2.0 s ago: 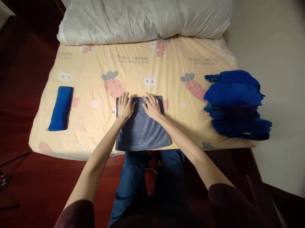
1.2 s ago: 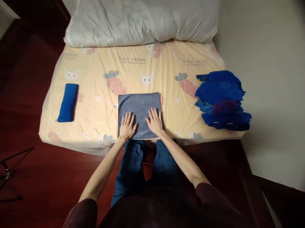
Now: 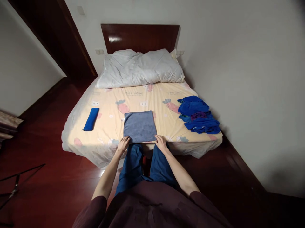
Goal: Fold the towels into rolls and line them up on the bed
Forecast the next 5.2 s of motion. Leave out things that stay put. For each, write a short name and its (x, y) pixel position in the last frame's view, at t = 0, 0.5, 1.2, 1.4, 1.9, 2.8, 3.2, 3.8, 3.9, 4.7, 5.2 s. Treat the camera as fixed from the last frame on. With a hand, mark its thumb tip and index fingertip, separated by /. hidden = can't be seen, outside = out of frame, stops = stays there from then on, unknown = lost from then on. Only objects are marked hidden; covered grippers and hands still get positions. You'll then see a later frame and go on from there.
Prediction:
left hand: (129, 143)/(132, 139) (125, 141)/(129, 138) (125, 136)/(126, 137) (124, 136)/(125, 137) (124, 136)/(124, 139) (129, 142)/(129, 135) (129, 141)/(130, 135) (123, 141)/(127, 138) (123, 140)/(126, 137) (123, 137)/(123, 139) (119, 140)/(118, 138)
right hand: (158, 140)/(153, 135) (157, 138)/(154, 137) (156, 135)/(155, 135) (156, 134)/(158, 137) (155, 133)/(158, 137) (153, 140)/(152, 134) (153, 138)/(151, 134) (159, 140)/(155, 135) (159, 140)/(155, 135) (157, 133)/(159, 138) (163, 135)/(163, 134)

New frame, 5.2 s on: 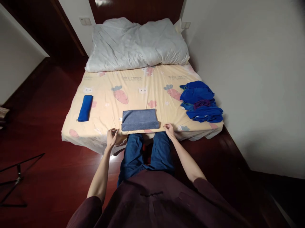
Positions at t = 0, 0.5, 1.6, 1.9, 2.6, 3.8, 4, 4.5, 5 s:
right hand: (163, 125)/(163, 124) (156, 128)/(152, 122) (157, 123)/(158, 124) (158, 124)/(158, 123) (155, 128)/(152, 120) (156, 120)/(157, 122) (156, 119)/(159, 123) (154, 120)/(153, 115) (151, 123)/(151, 117)

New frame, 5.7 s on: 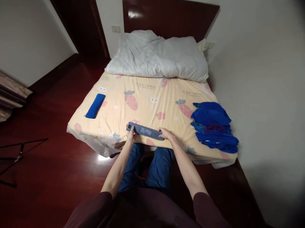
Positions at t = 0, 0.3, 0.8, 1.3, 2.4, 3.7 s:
gray-blue towel: (145, 132) (144, 132) (117, 112) (91, 105) (108, 100) (106, 102)
left hand: (135, 125)/(136, 127) (131, 122)/(134, 125) (110, 105)/(112, 100) (88, 98)/(89, 96) (110, 113)/(113, 110) (141, 160)/(142, 151)
right hand: (159, 137)/(158, 133) (157, 140)/(156, 133) (125, 129)/(125, 125) unknown

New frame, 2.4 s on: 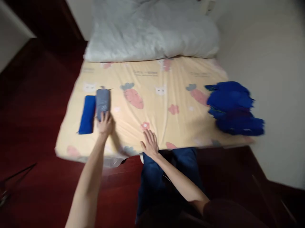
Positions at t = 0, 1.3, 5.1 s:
bright blue towel: (240, 125) (237, 122) (168, 210)
left hand: (112, 121)/(113, 117) (168, 172)/(166, 161) outside
right hand: (141, 142)/(143, 131) (246, 128)/(252, 115) unknown

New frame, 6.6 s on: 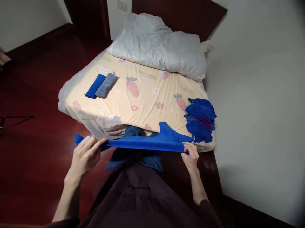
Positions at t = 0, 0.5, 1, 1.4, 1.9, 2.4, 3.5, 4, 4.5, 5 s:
bright blue towel: (148, 142) (135, 151) (132, 144) (149, 112) (148, 128) (147, 118) (147, 107) (144, 112) (141, 116) (144, 111)
left hand: (99, 145)/(107, 139) (84, 148)/(92, 146) (80, 129)/(83, 130) (95, 90)/(95, 89) (84, 114)/(92, 111) unknown
right hand: (185, 150)/(184, 153) (181, 171)/(181, 172) (189, 150)/(187, 149) (207, 120)/(207, 120) (209, 142)/(207, 141) (207, 116)/(207, 117) (181, 124)/(180, 124) (180, 123)/(177, 120) (174, 107)/(174, 107) (176, 106)/(178, 106)

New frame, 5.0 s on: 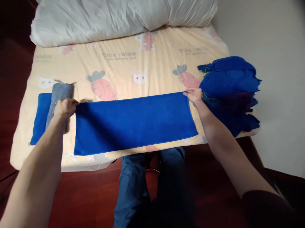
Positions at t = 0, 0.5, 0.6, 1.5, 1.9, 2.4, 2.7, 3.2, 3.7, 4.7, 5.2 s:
left hand: (79, 104)/(77, 103) (120, 114)/(118, 105) (124, 115)/(121, 106) (96, 109)/(86, 102) (120, 115)/(111, 105) (138, 128)/(134, 118) (129, 133)/(122, 123) (97, 145)/(91, 138) (102, 150)/(89, 142) (139, 171)/(140, 162) (141, 160)/(140, 152)
right hand: (182, 92)/(184, 91) (141, 106)/(141, 97) (133, 112)/(134, 103) (178, 100)/(182, 92) (158, 105)/(162, 94) (136, 129)/(138, 116) (151, 127)/(155, 115) (188, 127)/(193, 118) (187, 129)/(191, 121) (171, 181)/(169, 168) (175, 184)/(174, 170)

